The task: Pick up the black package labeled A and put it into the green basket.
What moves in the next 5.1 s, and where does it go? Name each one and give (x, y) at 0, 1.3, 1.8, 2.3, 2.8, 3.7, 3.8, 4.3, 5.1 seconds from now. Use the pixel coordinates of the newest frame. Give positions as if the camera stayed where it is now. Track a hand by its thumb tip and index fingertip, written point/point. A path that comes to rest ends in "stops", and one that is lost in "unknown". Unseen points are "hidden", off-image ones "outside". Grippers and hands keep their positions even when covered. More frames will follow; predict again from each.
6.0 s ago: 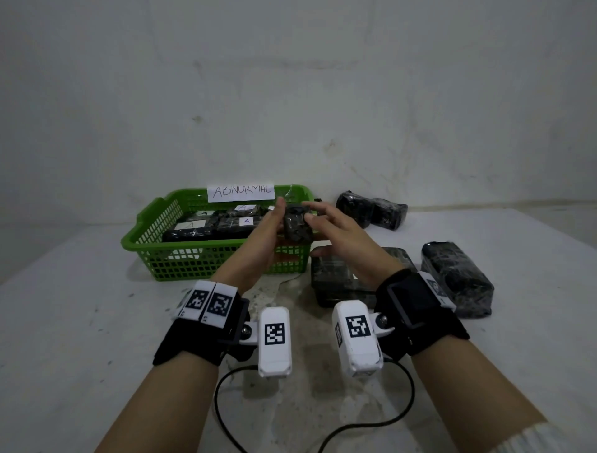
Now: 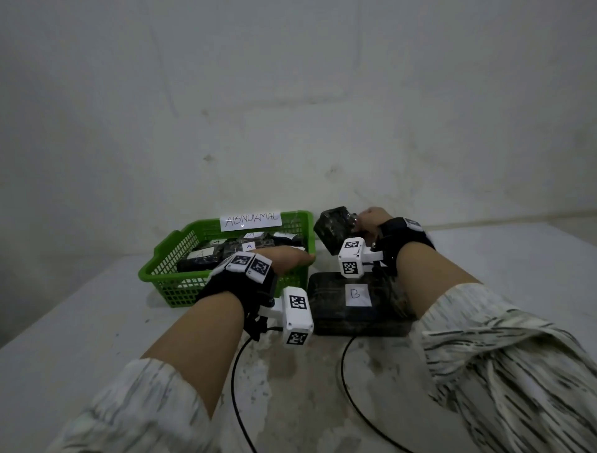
black wrapped package with red A label: (335, 229) (293, 245) (302, 247) (302, 247) (284, 245) (298, 255) (296, 255) (297, 253) (295, 262)
left hand: (313, 257)/(305, 258) (287, 227)/(288, 219) (291, 247)/(288, 226) (289, 255)/(282, 227) (259, 228)/(281, 230) (291, 246)/(289, 227) (289, 249)/(286, 226) (289, 262)/(286, 232) (284, 274)/(286, 234)
right hand: (351, 230)/(351, 227) (294, 222)/(293, 222) (299, 243)/(301, 230) (297, 260)/(299, 230) (317, 223)/(310, 208) (300, 240)/(300, 232) (299, 242)/(302, 227) (295, 268)/(309, 222) (298, 239)/(299, 216)

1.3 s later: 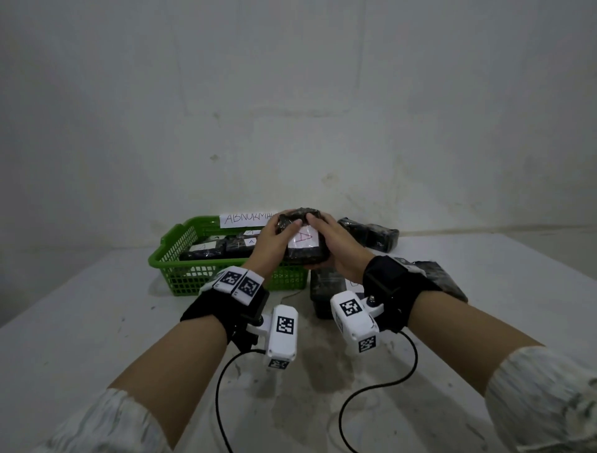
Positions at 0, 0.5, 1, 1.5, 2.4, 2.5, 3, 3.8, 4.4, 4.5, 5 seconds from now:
black wrapped package with red A label: (303, 236) (312, 238) (312, 238) (297, 235) (308, 245) (307, 245) (307, 243) (306, 251) (307, 250) (306, 251) (302, 244)
left hand: (300, 220)/(299, 214) (304, 237)/(300, 219) (302, 244)/(293, 221) (277, 219)/(294, 222) (303, 236)/(299, 220) (301, 239)/(297, 220) (301, 251)/(297, 225) (295, 261)/(297, 227) (305, 240)/(300, 226) (304, 240)/(302, 227) (286, 238)/(281, 223)
right hand: (307, 216)/(303, 217) (310, 234)/(309, 225) (309, 249)/(309, 224) (330, 215)/(320, 204) (312, 231)/(310, 225) (311, 232)/(312, 221) (307, 255)/(318, 217) (313, 229)/(311, 211) (306, 247)/(305, 216) (306, 256)/(305, 216) (317, 240)/(327, 223)

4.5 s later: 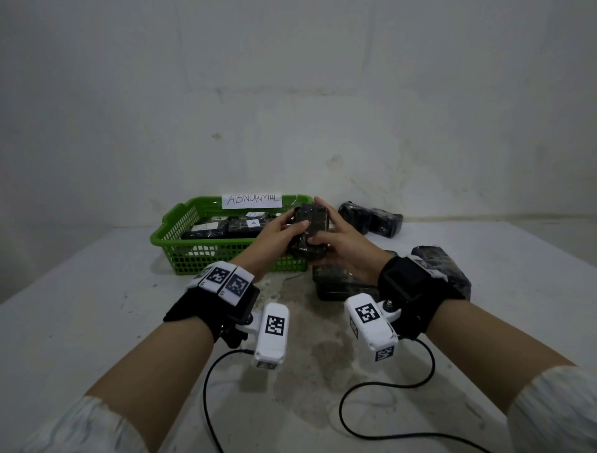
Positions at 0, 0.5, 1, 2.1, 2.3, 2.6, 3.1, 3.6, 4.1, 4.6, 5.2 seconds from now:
black wrapped package with red A label: (310, 232) (306, 225) (299, 233) (311, 233) (312, 229) (313, 230) (324, 231) (319, 233) (310, 226) (313, 231) (307, 225)
left hand: (308, 220)/(306, 208) (290, 218)/(284, 203) (299, 213)/(293, 213) (306, 233)/(307, 205) (305, 234)/(304, 203) (308, 227)/(308, 206) (314, 216)/(316, 199) (314, 229)/(314, 218) (300, 215)/(302, 211) (292, 213)/(306, 221) (295, 212)/(302, 215)
right hand: (309, 237)/(310, 196) (321, 221)/(331, 205) (321, 222)/(314, 212) (310, 235)/(304, 217) (309, 237)/(304, 217) (312, 218)/(305, 216) (321, 212)/(317, 202) (317, 226)/(310, 224) (320, 210)/(311, 218) (322, 220)/(339, 229) (315, 220)/(317, 226)

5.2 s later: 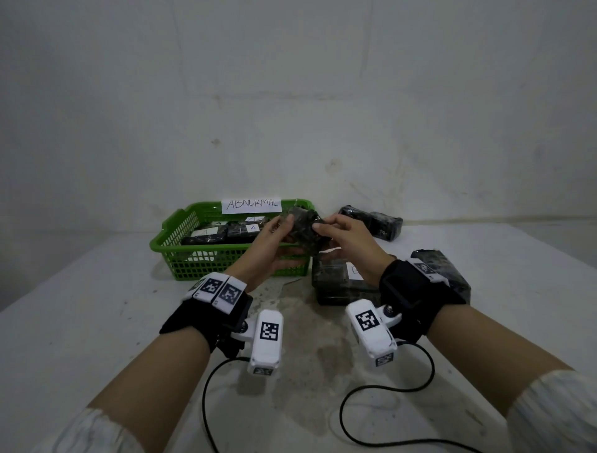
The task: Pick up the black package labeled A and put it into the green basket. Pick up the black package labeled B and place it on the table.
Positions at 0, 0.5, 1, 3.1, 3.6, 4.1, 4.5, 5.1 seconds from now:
black wrapped package with red A label: (305, 230) (307, 232) (301, 225) hidden hidden (290, 236) hidden hidden
left hand: (293, 216)/(300, 220) (303, 224)/(305, 221) (296, 215)/(297, 230) unknown
right hand: (314, 225)/(316, 231) (312, 231)/(318, 234) (309, 231)/(307, 222) (260, 236)/(274, 249) (250, 232)/(263, 239) (287, 199)/(289, 202) (365, 215)/(372, 220) (349, 221)/(362, 215)

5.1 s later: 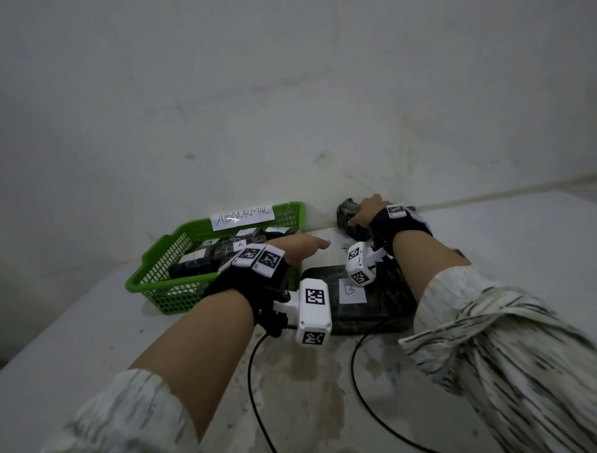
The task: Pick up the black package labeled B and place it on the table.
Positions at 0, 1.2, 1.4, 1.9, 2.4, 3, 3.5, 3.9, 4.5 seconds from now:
small black wrapped package labeled B: (352, 218) (297, 234) (280, 248) (279, 261) (275, 261) (284, 252) (258, 250) (260, 267) (266, 270)
left hand: (341, 243)/(312, 240) (284, 215)/(294, 217) (275, 227)/(279, 217) (272, 242)/(270, 222) (266, 251)/(267, 231) (274, 262)/(270, 231) (245, 236)/(264, 230) (253, 243)/(267, 241) (258, 252)/(267, 239)
right hand: (348, 220)/(364, 210) (315, 236)/(310, 241) (288, 226)/(280, 241) (279, 236)/(284, 243) (279, 254)/(285, 244) (284, 259)/(293, 240) (281, 226)/(266, 226) (274, 243)/(279, 234) (266, 245)/(274, 240)

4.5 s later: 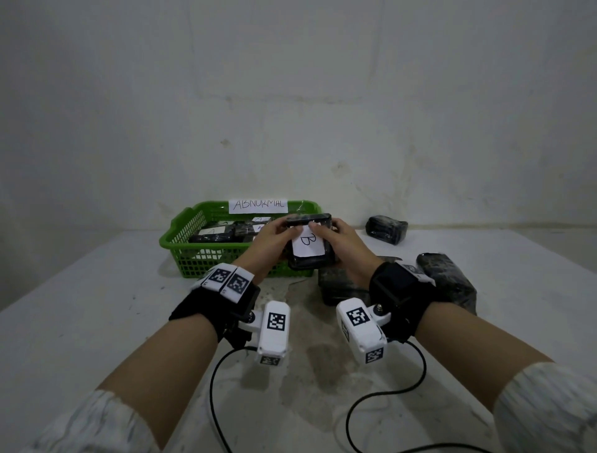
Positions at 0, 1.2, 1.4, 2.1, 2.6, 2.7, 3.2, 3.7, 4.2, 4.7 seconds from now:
left hand: (302, 227)/(306, 219) (300, 240)/(294, 215) (298, 223)/(306, 218) (310, 228)/(309, 219) (312, 230)/(312, 218) (314, 235)/(314, 219) (311, 231)/(299, 210) (304, 216)/(313, 221) (318, 221)/(329, 228) (320, 237)/(324, 229)
right hand: (310, 223)/(313, 221) (327, 224)/(320, 216) (320, 221)/(320, 214) (316, 226)/(310, 220) (312, 246)/(313, 217) (314, 246)/(315, 217) (309, 239)/(342, 209) (331, 233)/(327, 215) (320, 227)/(325, 216) (319, 222)/(308, 225)

